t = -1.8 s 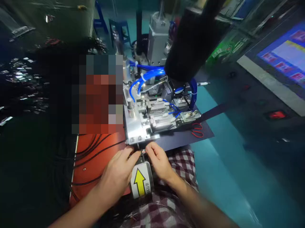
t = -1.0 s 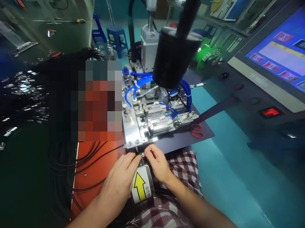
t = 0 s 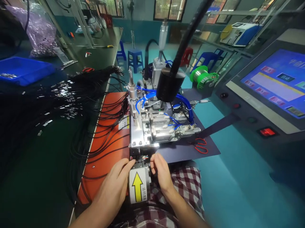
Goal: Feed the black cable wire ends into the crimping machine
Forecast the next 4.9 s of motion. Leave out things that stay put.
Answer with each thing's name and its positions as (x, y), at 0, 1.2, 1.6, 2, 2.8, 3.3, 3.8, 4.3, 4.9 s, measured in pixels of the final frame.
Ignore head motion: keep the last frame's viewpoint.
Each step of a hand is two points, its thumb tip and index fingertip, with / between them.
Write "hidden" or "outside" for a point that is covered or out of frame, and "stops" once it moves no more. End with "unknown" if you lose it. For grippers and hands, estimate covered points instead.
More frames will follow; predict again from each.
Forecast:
black cable with stripped wire ends: (132, 160) (115, 148) stops
black cable with stripped wire ends: hidden hidden hidden (110, 185) (135, 191) (142, 182) (118, 200) (119, 201) (139, 174)
left hand: (125, 175)/(135, 162) (118, 174)/(118, 157) (101, 218)/(114, 213) (93, 194)/(106, 186) (138, 195)/(143, 179) (144, 187)/(151, 183) (107, 150)/(110, 146) (108, 147)/(112, 145) (141, 174)/(144, 169)
right hand: (155, 154)/(151, 162) (160, 163)/(161, 175) (165, 166)/(166, 177) (167, 167)/(167, 173) (141, 190)/(141, 185) (148, 188)/(147, 172) (145, 199)/(146, 198) (143, 196)/(144, 196) (158, 167)/(152, 167)

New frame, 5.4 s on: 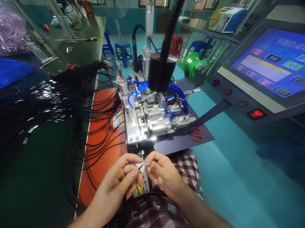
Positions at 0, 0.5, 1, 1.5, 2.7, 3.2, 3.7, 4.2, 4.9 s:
left hand: (140, 167)/(141, 161) (145, 169)/(144, 162) (142, 161)/(141, 174) (142, 164)/(144, 169) (144, 166)/(144, 171) (145, 168)/(145, 174) (146, 170)/(145, 175) (146, 169)/(145, 173) (143, 165)/(142, 169)
right hand: (151, 162)/(149, 164) (143, 169)/(145, 173) (142, 173)/(145, 177) (148, 166)/(150, 172) (149, 164)/(150, 172) (147, 168)/(150, 173) (148, 165)/(151, 172) (146, 166)/(149, 171) (147, 162)/(147, 169)

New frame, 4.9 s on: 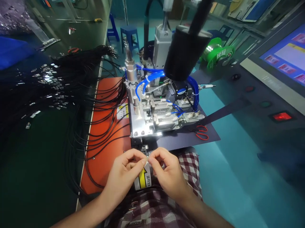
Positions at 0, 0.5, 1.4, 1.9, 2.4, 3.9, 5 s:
black cable with stripped wire ends: (142, 161) (140, 153) (140, 148) stops
left hand: (147, 160)/(146, 164) (138, 154)/(141, 154) (135, 151)/(144, 147) (135, 153)/(144, 147) stops
right hand: (151, 157)/(151, 164) (152, 146)/(153, 152) (148, 143)/(151, 150) (148, 142)/(151, 150) (147, 142)/(151, 150) (151, 143)/(153, 151) (146, 144)/(147, 146)

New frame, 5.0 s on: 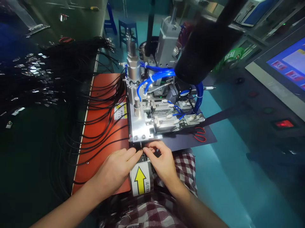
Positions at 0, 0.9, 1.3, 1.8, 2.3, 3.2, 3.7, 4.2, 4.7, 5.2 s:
right hand: (146, 148)/(146, 149) (147, 146)/(149, 151) (148, 146)/(149, 151) (150, 145)/(148, 148) (152, 147)/(150, 150) (150, 147)/(150, 152) (148, 146)/(149, 151) stops

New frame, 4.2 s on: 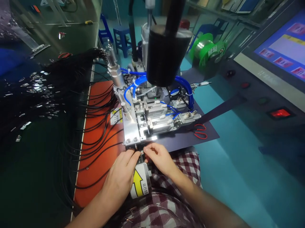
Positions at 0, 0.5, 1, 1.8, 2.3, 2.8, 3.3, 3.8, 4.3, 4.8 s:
black cable with stripped wire ends: (136, 153) (137, 154) (138, 153) (139, 153) (139, 153) (134, 155) (124, 160) (122, 161) (122, 160) (118, 160)
left hand: (131, 163)/(140, 154) (133, 162)/(141, 153) (131, 164)/(142, 154) (132, 163)/(143, 153) (134, 162)/(142, 154) (127, 167)/(134, 155) (120, 180)/(122, 161) (115, 186)/(110, 166) stops
right hand: (144, 148)/(145, 153) (143, 148)/(146, 154) (144, 147)/(146, 152) (148, 147)/(146, 154) (144, 149)/(145, 154) (143, 149)/(145, 154) (142, 150)/(144, 155) (142, 151)/(144, 156) (144, 149)/(145, 154) (161, 152)/(159, 156)

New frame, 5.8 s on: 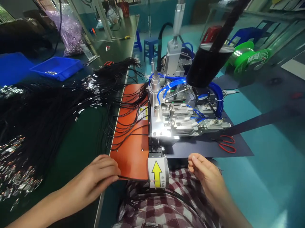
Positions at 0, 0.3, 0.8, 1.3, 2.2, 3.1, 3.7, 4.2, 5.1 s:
black cable with stripped wire ends: (126, 178) (151, 168) (164, 164) (164, 161) (162, 157) (163, 160) (163, 163) (163, 163) (160, 161)
left hand: (116, 171)/(119, 179) (142, 170)/(145, 173) (169, 165)/(172, 165) (170, 161)/(165, 166) (165, 157)/(165, 160) (168, 162)/(166, 163) (167, 165)/(166, 167) (165, 163)/(164, 166) (164, 159)/(161, 161)
right hand: (191, 155)/(189, 162) (176, 167)/(173, 162) (174, 167)/(172, 155) (178, 158)/(175, 163) (168, 159)/(169, 166) (175, 153)/(169, 150) (183, 151)/(173, 158) (176, 155)/(170, 162) (166, 162)/(167, 162)

